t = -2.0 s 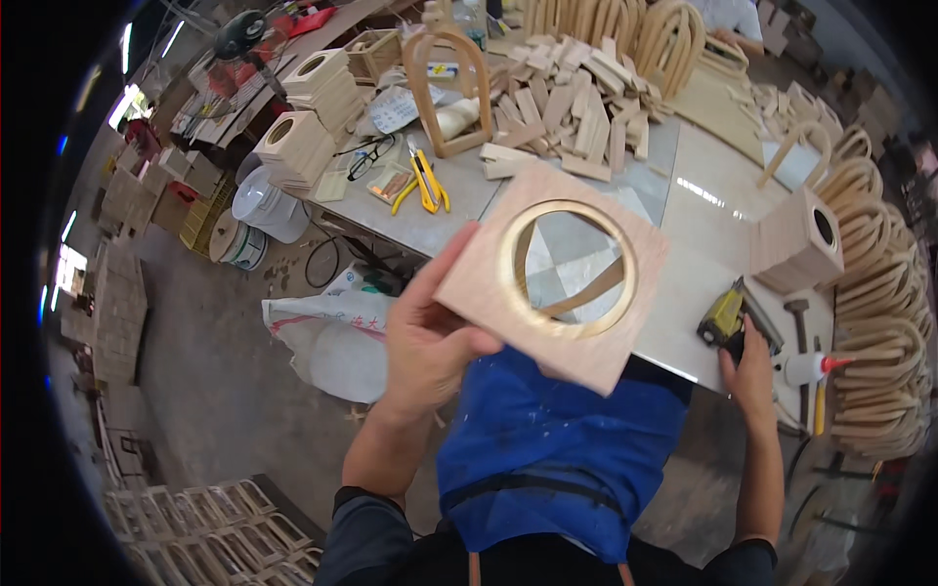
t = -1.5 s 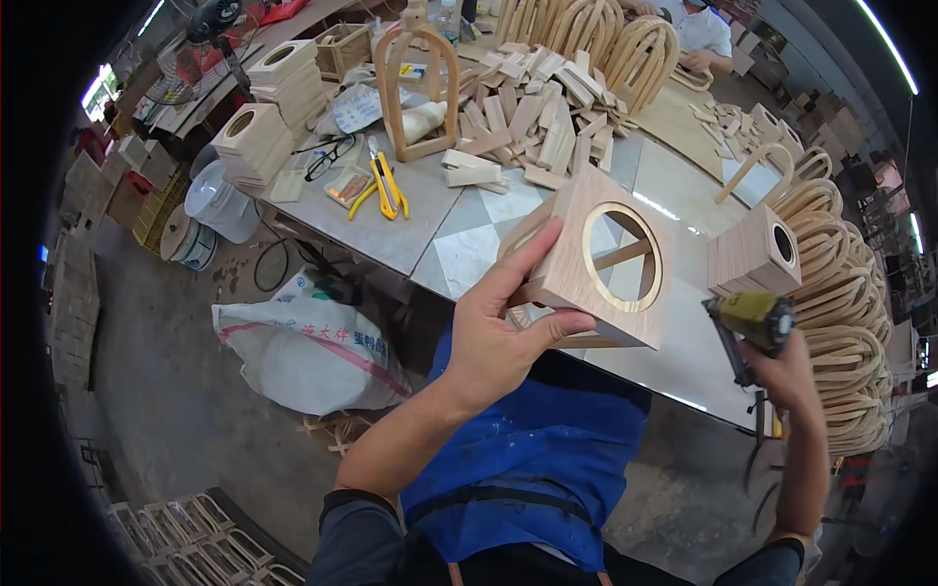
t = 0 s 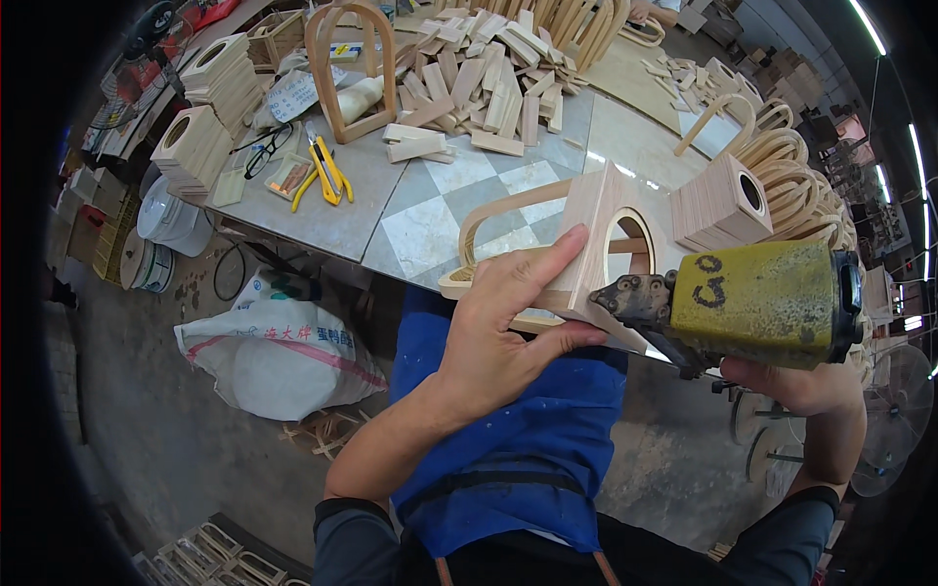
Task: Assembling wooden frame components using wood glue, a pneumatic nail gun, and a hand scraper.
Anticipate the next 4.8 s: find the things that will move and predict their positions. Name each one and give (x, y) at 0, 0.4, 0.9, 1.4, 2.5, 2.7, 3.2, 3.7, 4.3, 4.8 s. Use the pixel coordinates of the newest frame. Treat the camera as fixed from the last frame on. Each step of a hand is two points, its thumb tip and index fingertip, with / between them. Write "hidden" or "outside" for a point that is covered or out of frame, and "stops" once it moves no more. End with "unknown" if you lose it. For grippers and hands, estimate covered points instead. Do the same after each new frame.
arched wooden lantern frame with square holed plate: (572, 256) (571, 258) (575, 261) (572, 258) (557, 238) (557, 244) (559, 244) (562, 245) (552, 255) (543, 287)
yellow pneumatic nail gun: (747, 303) (748, 299) (749, 306) (751, 304) (758, 320) (738, 327) (734, 332) (731, 337) (770, 316) (761, 279)
left hand: (594, 345)/(584, 236) (595, 347)/(589, 241) (594, 348)/(593, 246) (594, 346)/(589, 243) (522, 312)/(477, 193) (519, 321)/(470, 197) unknown
right hand: (716, 382)/(707, 340) (719, 379)/(708, 335) (720, 382)/(708, 351) (716, 376)/(708, 341) (734, 384)/(732, 339) (723, 390)/(720, 346) (712, 405)/(711, 363) (711, 405)/(712, 368) (722, 384)/(721, 329) (736, 331)/(733, 288)

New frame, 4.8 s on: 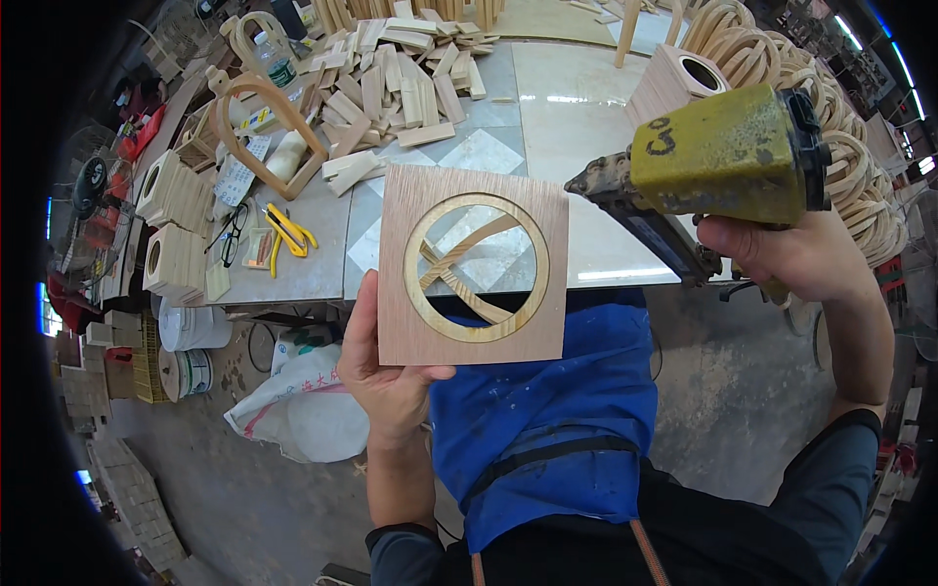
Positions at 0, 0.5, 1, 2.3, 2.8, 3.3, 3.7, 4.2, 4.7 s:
arched wooden lantern frame with square holed plate: (473, 265) (478, 268) (513, 273) (523, 292) (524, 302) (522, 302) (493, 266) (462, 226) (448, 222)
yellow pneumatic nail gun: (714, 164) (696, 174) (724, 175) (720, 221) (756, 263) (765, 273) (728, 223) (649, 208) (628, 214)
left hand: (462, 373)/(363, 275) (468, 380)/(371, 276) (519, 376)/(442, 277) (553, 388)/(529, 307) (551, 390)/(545, 338) (557, 389)/(557, 336) (540, 356)/(485, 280) (525, 293)/(463, 210) (519, 253)/(519, 199)
right hand: (700, 239)/(686, 187) (693, 250)/(681, 199) (703, 266)/(681, 195) (707, 298)/(690, 246) (741, 304)/(705, 289) (732, 310)/(704, 270) (729, 261)/(711, 232) (672, 229)/(667, 202) (699, 223)/(706, 196)

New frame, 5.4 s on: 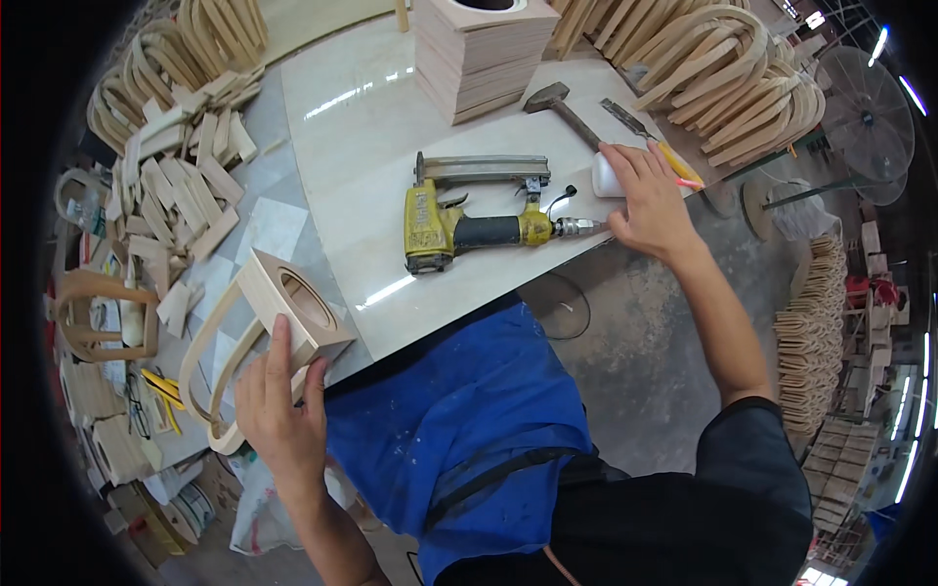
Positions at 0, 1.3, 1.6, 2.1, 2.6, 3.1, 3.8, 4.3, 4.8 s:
arched wooden lantern frame with square holed plate: (267, 337) (249, 345) (241, 378) (242, 357) (255, 371) (250, 376) (253, 365) (251, 365) (260, 375)
white glue bottle with red nozzle: (621, 174) (327, 129) (338, 180) stops
hand scraper with yellow handle: (654, 142) (654, 142) (654, 142) (664, 138) (454, 327) (405, 342) (407, 351) (465, 358) (458, 360)
left hand: (317, 365)/(283, 318) (318, 356)/(284, 311) (316, 376)/(277, 334) (307, 367)/(272, 322) (321, 363)/(282, 319) (322, 359)/(276, 319) (324, 360)/(287, 312) (305, 360)/(264, 310) (289, 349)/(253, 301)
right hand: (614, 198)/(607, 150) (338, 170)/(319, 160) (561, 149)/(541, 112) (678, 165)/(674, 147) (522, 418)/(480, 362) (480, 422)/(424, 390) (474, 417)/(419, 382) (508, 425)/(484, 381) (497, 427)/(475, 384)

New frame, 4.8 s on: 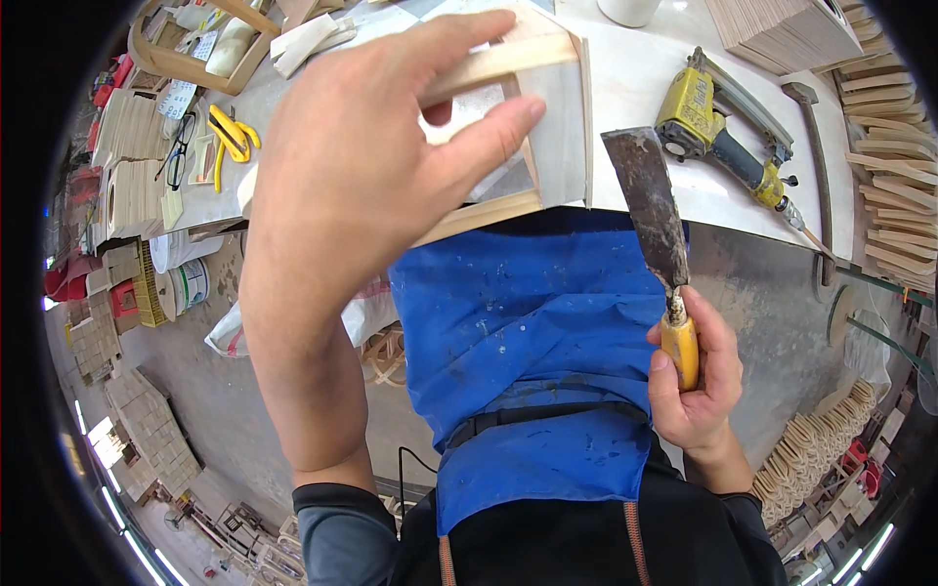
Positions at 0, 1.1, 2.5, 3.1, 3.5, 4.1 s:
arched wooden lantern frame with square holed plate: (447, 120) (429, 75) (427, 92) (430, 89) (433, 86) (476, 157)
hand scraper with yellow handle: (664, 259) (630, 243) (655, 199) (662, 190) (669, 247) (646, 186)
left hand: (533, 109)/(512, 26) (480, 117)/(474, 53) (496, 137)/(519, 72) unknown
right hand: (658, 354)/(685, 296) (640, 332)/(655, 266) (699, 359)/(717, 255) (697, 336)/(701, 238) (688, 370)/(710, 291) (662, 325)/(689, 233)

